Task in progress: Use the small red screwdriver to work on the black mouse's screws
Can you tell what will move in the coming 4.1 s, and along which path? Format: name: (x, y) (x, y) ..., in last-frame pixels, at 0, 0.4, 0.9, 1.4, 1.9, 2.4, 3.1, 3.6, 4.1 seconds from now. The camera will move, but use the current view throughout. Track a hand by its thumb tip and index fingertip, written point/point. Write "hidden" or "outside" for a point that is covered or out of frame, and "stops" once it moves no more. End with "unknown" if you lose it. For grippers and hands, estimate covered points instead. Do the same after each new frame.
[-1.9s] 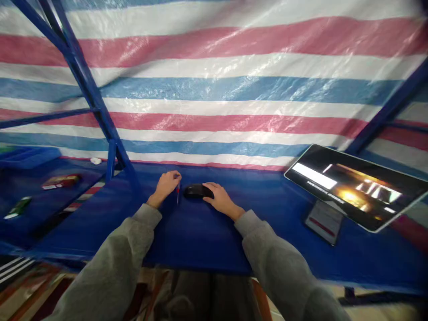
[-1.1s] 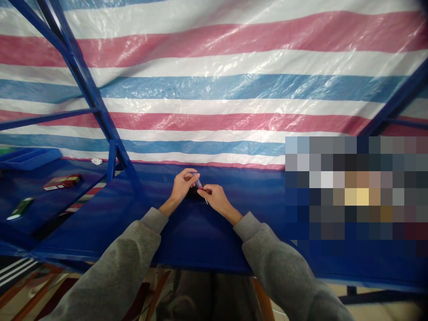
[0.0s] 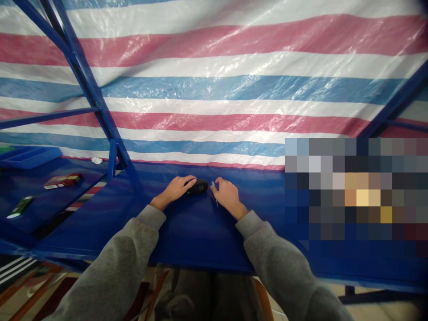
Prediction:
small red screwdriver with clear handle: (215, 192) (215, 191) (206, 187) (209, 182) (211, 179) stops
left hand: (195, 182)/(198, 181) (194, 177)/(194, 180) (195, 179)/(195, 183) (194, 182)/(196, 182) (199, 189)/(200, 190) (199, 187)/(198, 188) (199, 189)/(197, 190) (199, 186)/(198, 187) (199, 186)/(199, 186)
right hand: (212, 187)/(216, 183) (214, 186)/(215, 181) (207, 185)/(209, 172) (212, 179)/(219, 170) (217, 177)/(226, 170) (217, 177)/(226, 170) (212, 181)/(220, 170) (215, 178)/(223, 166) (215, 179)/(222, 166)

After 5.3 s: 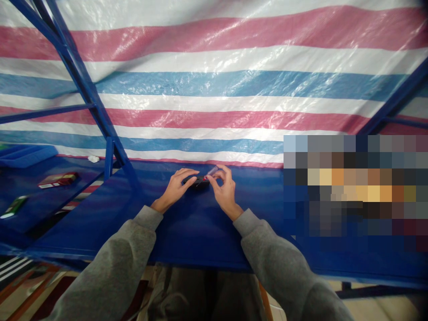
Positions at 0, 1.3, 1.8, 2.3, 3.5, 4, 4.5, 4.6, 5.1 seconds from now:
small red screwdriver with clear handle: (207, 177) (223, 222) (207, 184) (191, 166) (190, 172) stops
left hand: (195, 178)/(199, 173) (213, 217)/(215, 212) (195, 178)/(196, 177) (182, 158)/(182, 158) (183, 168)/(182, 169) stops
right hand: (210, 177)/(218, 164) (227, 166)/(222, 165) (222, 173)/(220, 170) (200, 176)/(199, 173) (208, 174)/(202, 176) (207, 175)/(201, 177) (206, 176)/(201, 176) (205, 178)/(200, 179) (203, 179)/(202, 188)

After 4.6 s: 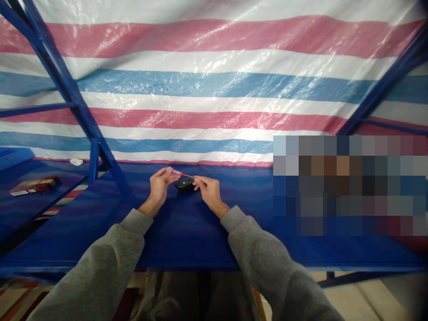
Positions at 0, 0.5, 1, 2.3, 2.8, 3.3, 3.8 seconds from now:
small red screwdriver with clear handle: (181, 174) (181, 175) (174, 166) (177, 174) (178, 174) stops
left hand: (173, 169)/(173, 170) (175, 167)/(174, 169) (164, 154)/(168, 152) (174, 163)/(178, 155) (171, 161)/(173, 154) (170, 162)/(172, 158) (170, 162)/(171, 158)
right hand: (197, 178)/(192, 179) (195, 180)/(194, 189) (191, 184)/(192, 170) (192, 197)/(191, 181) (191, 193)/(193, 180) (190, 185)/(189, 187) (190, 184)/(189, 187)

